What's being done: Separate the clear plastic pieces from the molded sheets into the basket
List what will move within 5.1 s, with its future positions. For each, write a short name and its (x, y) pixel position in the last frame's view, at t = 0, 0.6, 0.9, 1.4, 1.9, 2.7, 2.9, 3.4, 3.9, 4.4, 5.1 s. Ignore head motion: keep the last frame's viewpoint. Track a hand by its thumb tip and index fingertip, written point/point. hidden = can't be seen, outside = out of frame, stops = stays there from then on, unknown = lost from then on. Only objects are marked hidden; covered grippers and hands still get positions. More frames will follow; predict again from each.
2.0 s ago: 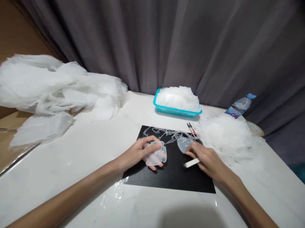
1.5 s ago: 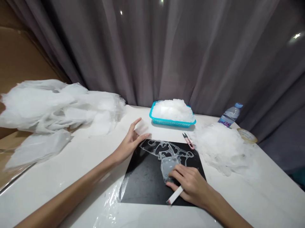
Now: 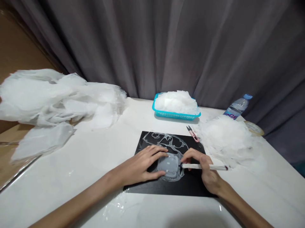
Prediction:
white craft knife: (204, 167) (192, 174) (190, 176) (190, 189) (192, 190) (197, 185) (194, 187) (196, 188) (195, 201) (195, 203) (196, 200)
clear plastic pieces: (169, 166) (167, 161) (168, 161) (167, 161) (167, 161) (169, 161) (168, 161) (168, 162) (168, 161) (169, 160) (168, 155)
left hand: (165, 175)/(171, 158) (163, 173)/(171, 152) (163, 173)/(169, 152) (163, 173)/(169, 152) (162, 174)/(169, 151) (163, 174)/(171, 165) (164, 174)/(171, 164) (163, 174)/(171, 165) (164, 173)/(171, 164) (163, 174)/(171, 164) (172, 165)/(170, 175)
right hand: (201, 155)/(183, 166) (173, 173)/(172, 173) (173, 175)/(169, 176) (171, 178)/(167, 180) (172, 179)/(168, 179) (176, 178)/(172, 180) (173, 181)/(170, 180) (177, 177)/(172, 180) (174, 177)/(170, 179) (174, 179)/(169, 178) (176, 169)/(170, 168)

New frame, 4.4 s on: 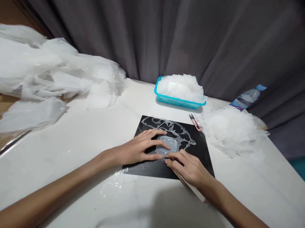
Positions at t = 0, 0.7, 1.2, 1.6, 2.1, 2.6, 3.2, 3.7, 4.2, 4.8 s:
white craft knife: (191, 187) (194, 185) (217, 155) (219, 154) (206, 178) (182, 183) (177, 178) (185, 172) (179, 171) (178, 176)
clear plastic pieces: (167, 146) (167, 141) (180, 134) (177, 136) (164, 151) (159, 156) (158, 155) (157, 146) (161, 141) (162, 145)
stringy plastic trim scraps: (168, 128) (169, 128) (170, 132) (168, 132) (169, 132) (168, 132) (167, 132) (168, 137) (172, 131) (171, 131)
left hand: (161, 158)/(169, 150) (171, 151)/(168, 160) (160, 154)/(160, 159) (163, 143)/(154, 137) (169, 149)/(169, 149) (172, 159)/(168, 155) (166, 146)/(159, 154) (164, 135)/(161, 140) (167, 144)/(164, 138) (170, 148)/(160, 141)
right hand: (171, 164)/(166, 163) (175, 155)/(170, 153) (197, 135)/(193, 135) (189, 141)/(188, 141) (192, 152)/(181, 146) (175, 159)/(167, 157) (176, 154)/(170, 156) (180, 150)/(178, 147) (175, 150)/(174, 153) (175, 153)/(173, 149)

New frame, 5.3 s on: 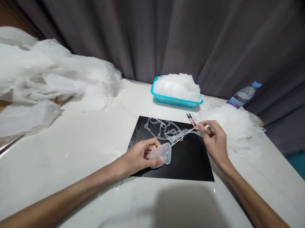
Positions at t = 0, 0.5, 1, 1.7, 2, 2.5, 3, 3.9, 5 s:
white craft knife: (210, 130) (189, 140) (180, 158) (183, 177) (185, 176) (179, 177) (182, 173) (214, 127) (284, 116)
clear plastic pieces: (160, 154) (158, 150) (162, 151) (162, 152) (161, 154) (153, 159) (155, 165) (159, 165) (155, 158)
stringy plastic trim scraps: (170, 131) (170, 133) (165, 131) (165, 131) (165, 131) (164, 136) (166, 136) (199, 130) hidden
left hand: (167, 162)/(158, 157) (168, 155)/(163, 153) (169, 156)/(170, 153) (170, 156)/(169, 156) (170, 161)/(169, 156) (168, 162)/(162, 159) (168, 165)/(161, 160) (163, 166)/(160, 159) (164, 148)/(161, 150)
right hand: (196, 130)/(196, 132) (184, 144)/(183, 141) (177, 159)/(172, 145) (175, 160)/(170, 157) (176, 159)/(172, 157) (173, 159)/(171, 152) (181, 151)/(177, 152) (210, 126)/(208, 126) (259, 124)/(277, 113)

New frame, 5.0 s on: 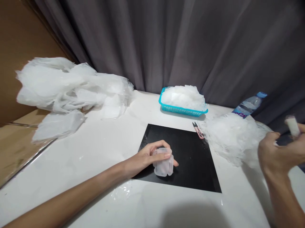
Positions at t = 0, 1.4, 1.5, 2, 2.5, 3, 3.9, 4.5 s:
white craft knife: (293, 126) (190, 179) (191, 179) (188, 180) (187, 179) (188, 186) (190, 179) (200, 103)
clear plastic pieces: (163, 162) (174, 155) (174, 155) (176, 157) (176, 159) (171, 160) (172, 160) (191, 97)
left hand: (171, 153)/(168, 155) (172, 161)/(177, 150) (172, 159)/(177, 151) (172, 156)/(174, 155) (172, 161)/(173, 160) (171, 163)/(163, 162) (168, 154)/(160, 166) (153, 132)/(150, 139)
right hand: (267, 133)/(285, 123) (188, 160)/(180, 156) (187, 160)/(180, 156) (186, 161)/(179, 157) (185, 161)/(177, 157) (182, 165)/(177, 161) (181, 158)/(177, 157) (197, 99)/(194, 100)

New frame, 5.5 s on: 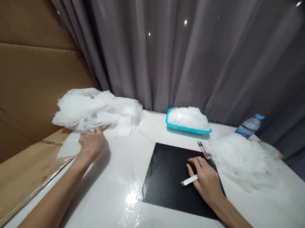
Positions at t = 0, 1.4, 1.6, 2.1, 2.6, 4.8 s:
left hand: (101, 133)/(102, 133) (113, 118)/(117, 123) (115, 123)/(115, 123) (131, 104)/(131, 103) (110, 91)/(102, 92) unknown
right hand: (191, 165)/(189, 163) (188, 169)/(186, 170) stops

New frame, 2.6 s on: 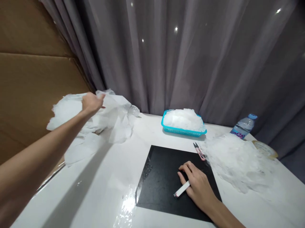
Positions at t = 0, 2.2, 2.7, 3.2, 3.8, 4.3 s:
bunch of translucent plastic sheets: (112, 110) hidden (79, 113) (76, 113) stops

